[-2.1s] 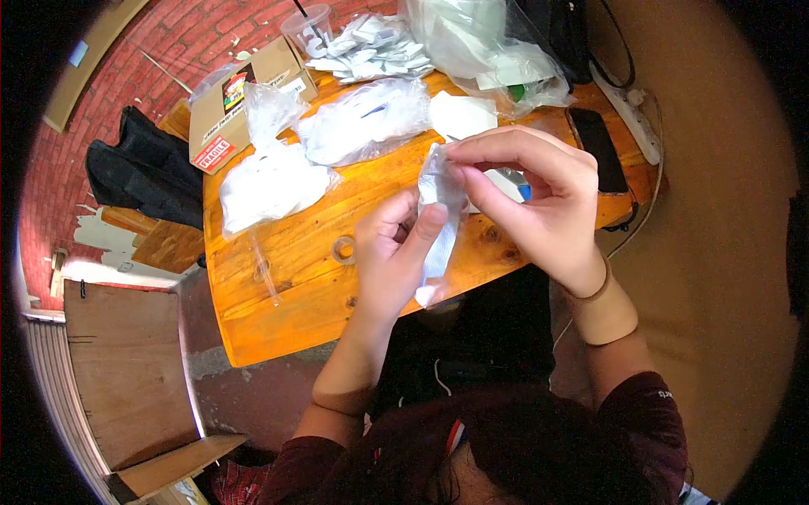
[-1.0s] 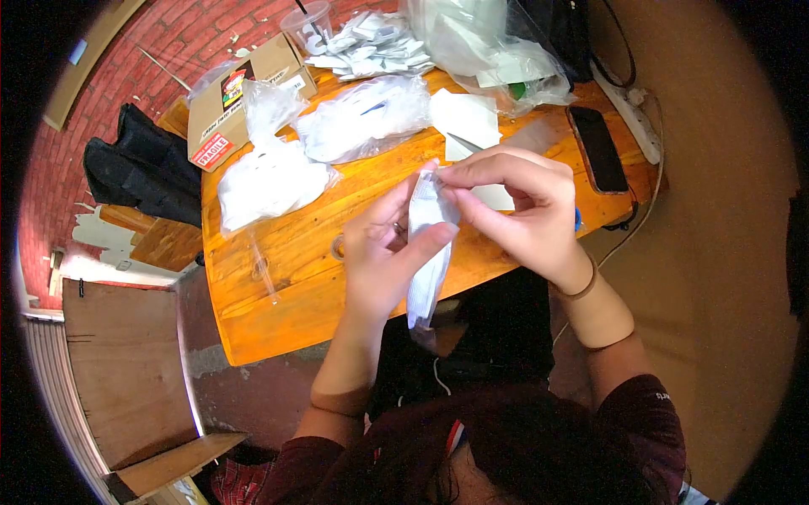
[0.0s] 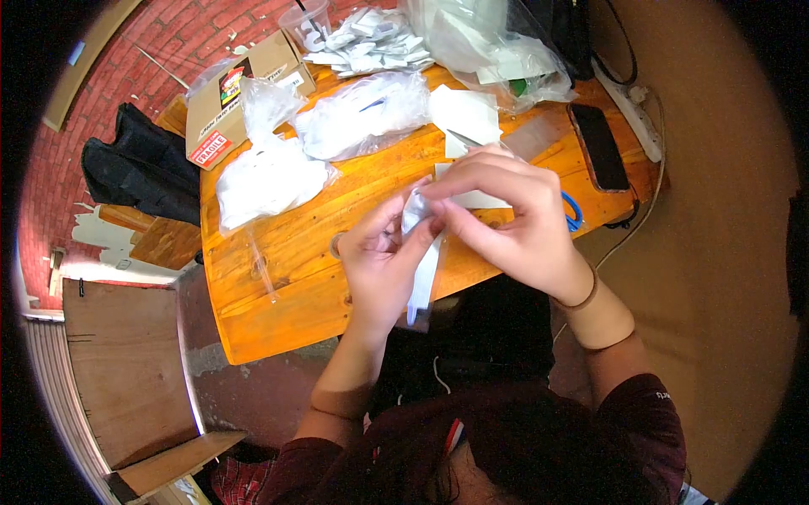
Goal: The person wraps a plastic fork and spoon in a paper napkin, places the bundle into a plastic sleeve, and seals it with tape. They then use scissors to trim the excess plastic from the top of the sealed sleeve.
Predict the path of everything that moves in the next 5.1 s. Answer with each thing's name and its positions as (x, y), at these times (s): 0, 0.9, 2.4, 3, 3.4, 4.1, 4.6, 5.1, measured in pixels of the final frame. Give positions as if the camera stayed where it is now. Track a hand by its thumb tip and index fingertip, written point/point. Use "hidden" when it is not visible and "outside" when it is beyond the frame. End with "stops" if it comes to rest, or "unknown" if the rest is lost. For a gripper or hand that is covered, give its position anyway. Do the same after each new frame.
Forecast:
napkin-wrapped cutlery in clear sleeve: (422, 252) (441, 271) (396, 197) (393, 216) (390, 209) stops
small roll of clear tape: (338, 245) (338, 245) (338, 245) (352, 245) (385, 253) (419, 265) (414, 258) (394, 256)
blue-handled scissors: (564, 206) (564, 206) (564, 206) (564, 206) (564, 206) (564, 206) (522, 177) (539, 190)
left hand: (436, 217)/(427, 182) (440, 245)/(425, 220) (308, 211)/(312, 223) (361, 266)/(345, 252) (391, 277)/(371, 260) (453, 260)/(432, 234) (446, 257)/(428, 214) (424, 256)/(405, 214)
right hand: (451, 209)/(443, 198) (459, 214)/(461, 197) (434, 258)/(406, 244) (422, 267)/(402, 228) (410, 258)/(393, 231) (453, 223)/(452, 210) (560, 218)/(562, 201) (586, 242)/(574, 215)

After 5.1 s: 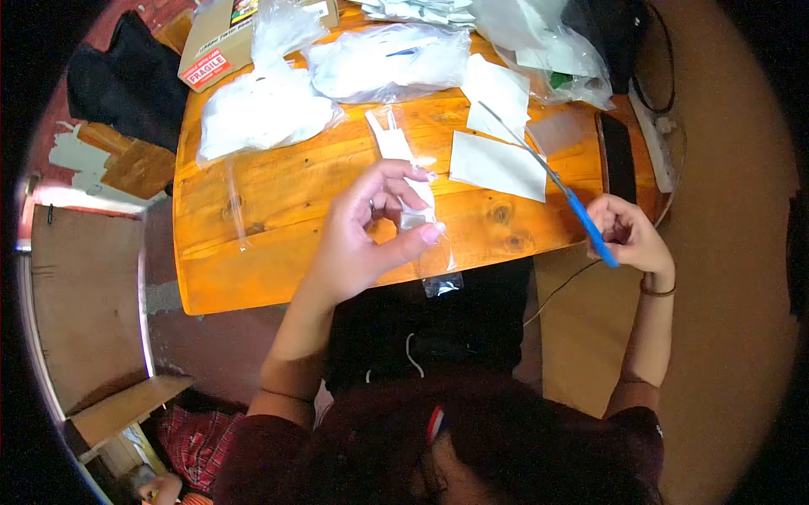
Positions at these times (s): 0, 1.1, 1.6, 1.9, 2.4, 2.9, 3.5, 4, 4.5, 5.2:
napkin-wrapped cutlery in clear sleeve: (398, 154) (398, 154) (398, 154) (398, 154) (398, 154) (398, 154) (410, 182) (415, 185) (410, 182) (404, 183)
small roll of clear tape: (404, 225) (418, 244) (417, 245) (419, 247) (336, 211) stops
blue-handled scissors: (564, 189) (543, 244) (538, 243) (533, 242) (547, 190) (539, 190) stops
left hand: (436, 230)/(425, 178) (451, 262)/(451, 209) (447, 262)/(450, 211) (452, 265)/(454, 213) (365, 217)/(351, 161) (434, 276)/(428, 209) (411, 280)/(436, 230) (424, 272)/(432, 261) (417, 228)/(414, 227) (417, 212)/(384, 176)
right hand: (596, 253)/(589, 223) (593, 285)/(575, 259) (587, 289)/(569, 258) (584, 285)/(566, 256) (579, 243)/(576, 217) (475, 219)/(477, 193) (490, 244)/(483, 170) (473, 247)/(469, 185) (442, 247)/(480, 157) (443, 220)/(470, 149)

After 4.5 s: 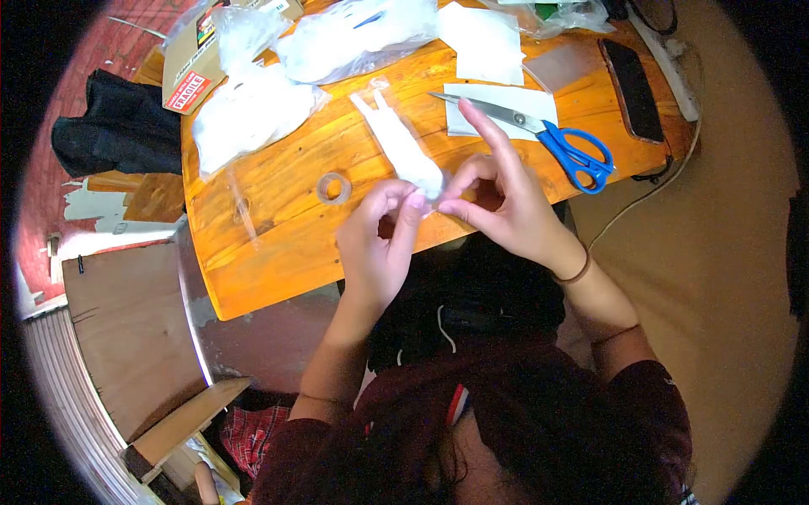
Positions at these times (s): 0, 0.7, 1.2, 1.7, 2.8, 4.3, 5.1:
napkin-wrapped cutlery in clear sleeve: (403, 146) (400, 149) (399, 140) (406, 145) (425, 142) outside hidden
left hand: (416, 194)/(415, 193) (415, 176)/(373, 147) (419, 184)/(405, 150) (427, 202)/(419, 164) (450, 218)/(436, 172) outside outside
right hand: (446, 210)/(465, 104) (442, 180)/(456, 98) (434, 182)/(461, 94) (470, 160)/(480, 100) (440, 190)/(435, 175) (618, 158)/(616, 130) (578, 62)/(577, 47)

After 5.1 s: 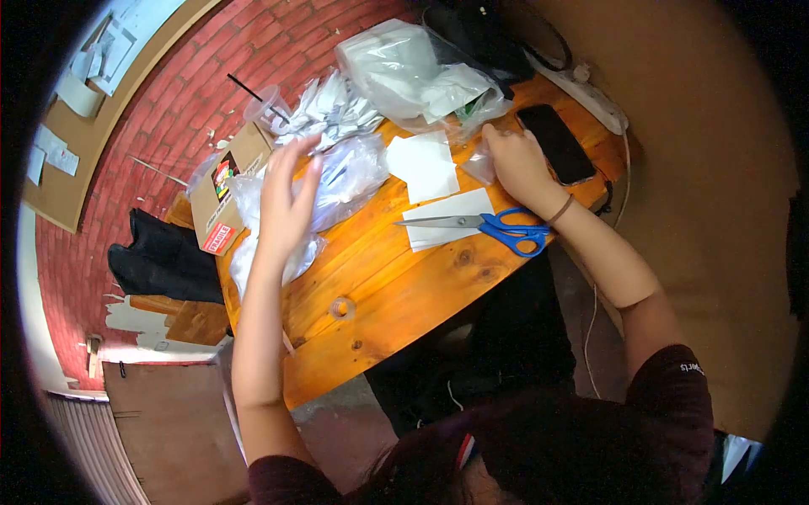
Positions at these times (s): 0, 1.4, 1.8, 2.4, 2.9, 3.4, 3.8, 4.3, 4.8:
empty clear plastic sleeve: hidden (417, 299) (424, 294) (452, 236) (494, 191) stops
empty clear plastic sleeve: (483, 164) (488, 175) (433, 221) (490, 172) (481, 158) stops
white paper napkin: (422, 163) (422, 163) (422, 163) (422, 163) (422, 163) (416, 157) (414, 158) (414, 160) (363, 271)
left hand: (316, 164)/(316, 143) (411, 288)/(406, 263) (414, 294)/(404, 258) (419, 292)/(417, 271) (361, 284)/(361, 276) (324, 309)/(324, 299) (337, 305)/(337, 295) (342, 302)/(342, 292) (350, 280)/(325, 252)
right hand: (495, 149)/(489, 138) (509, 151)/(507, 148) (473, 209)/(447, 193) (513, 166)/(478, 152) (510, 161)/(495, 125) (427, 189)/(433, 186) (427, 192)/(433, 187) (430, 184)/(432, 183) (371, 323)/(358, 316)

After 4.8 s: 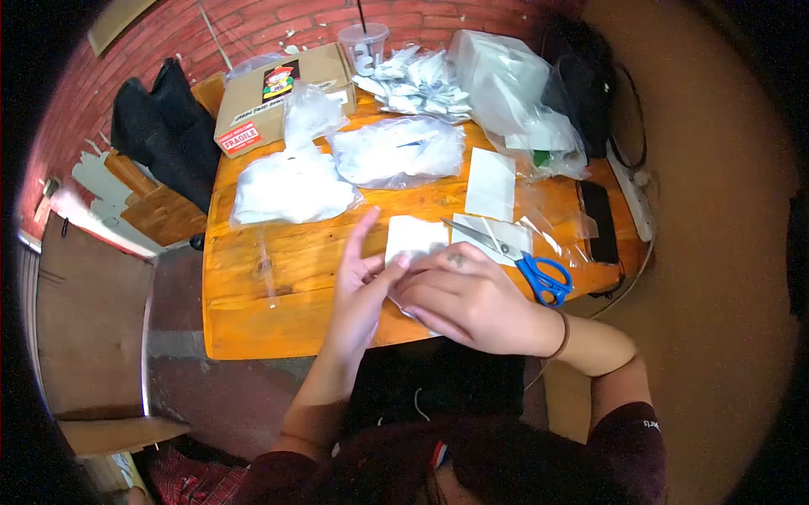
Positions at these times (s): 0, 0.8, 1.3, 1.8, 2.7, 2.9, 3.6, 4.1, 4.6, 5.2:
white paper napkin: (417, 252) (306, 294) (309, 293) (332, 256) (309, 279) (303, 279) (408, 242) (417, 250) (416, 256) (411, 250)
white plastic spoon: hidden hidden hidden (347, 192) (329, 270) (321, 273) (422, 234) (433, 239) (425, 248) (415, 248)
white plastic fork: hidden hidden hidden hidden hidden hidden (419, 233) (431, 237) (423, 249) (412, 249)
left hand: (404, 256)/(377, 213) (318, 292)/(301, 286) (321, 287)/(312, 263) (336, 241)/(278, 208) (323, 267)/(284, 232) (318, 273)/(274, 233) (427, 236)/(384, 192) (380, 232)/(406, 207) (373, 234)/(412, 202) (399, 240)/(381, 202)
right hand: (419, 312)/(411, 299) (299, 175)/(299, 173) (300, 168)/(302, 162) (402, 221)/(390, 203) (414, 136)/(412, 137) (444, 116)/(442, 116) (448, 264)/(456, 249) (454, 268)/(460, 250) (464, 272)/(471, 254) (454, 290)/(460, 267)

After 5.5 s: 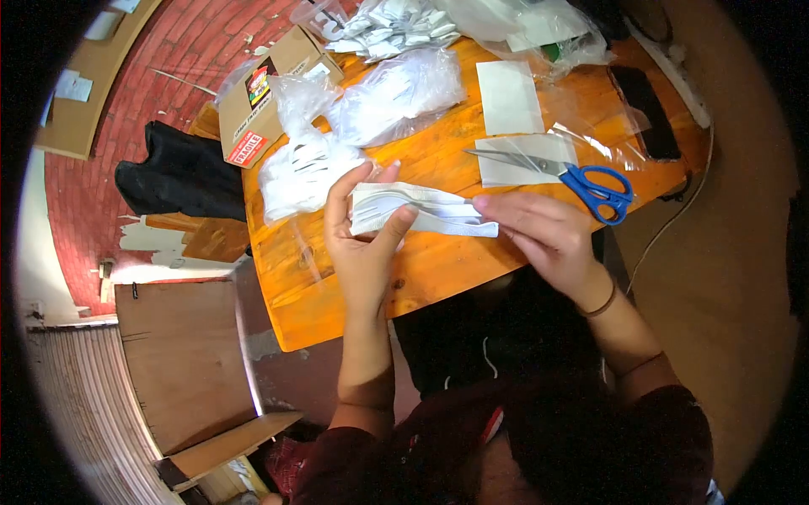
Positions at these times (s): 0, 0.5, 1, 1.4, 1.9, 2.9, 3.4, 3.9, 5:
empty clear plastic sleeve: (569, 101) (569, 101) (569, 101) (569, 101) (569, 101) (551, 104) (540, 64) (406, 170) (461, 292)
white paper napkin: (421, 211) (447, 219) (452, 232) (455, 228) (484, 223) (699, 175) (702, 175) (650, 141) (639, 76)
white plastic fork: (415, 203) (444, 219) (444, 232) (449, 229) (474, 225) (696, 188) (699, 184) (642, 159) (618, 102)
left hand: (410, 207)/(376, 171) (438, 230)/(421, 223) (433, 239)/(423, 234) (431, 233)/(419, 222) (441, 235)/(439, 230) (522, 103)/(501, 74) (493, 53)/(485, 46) (434, 207)/(432, 199) (486, 255)/(461, 231)
right hand: (502, 227)/(484, 204) (487, 242)/(496, 223) (487, 232)/(501, 233) (490, 225)/(503, 221) (499, 232)/(503, 208) (700, 186)/(690, 181) (700, 193)/(690, 185) (652, 161)/(632, 146) (621, 115)/(602, 50)

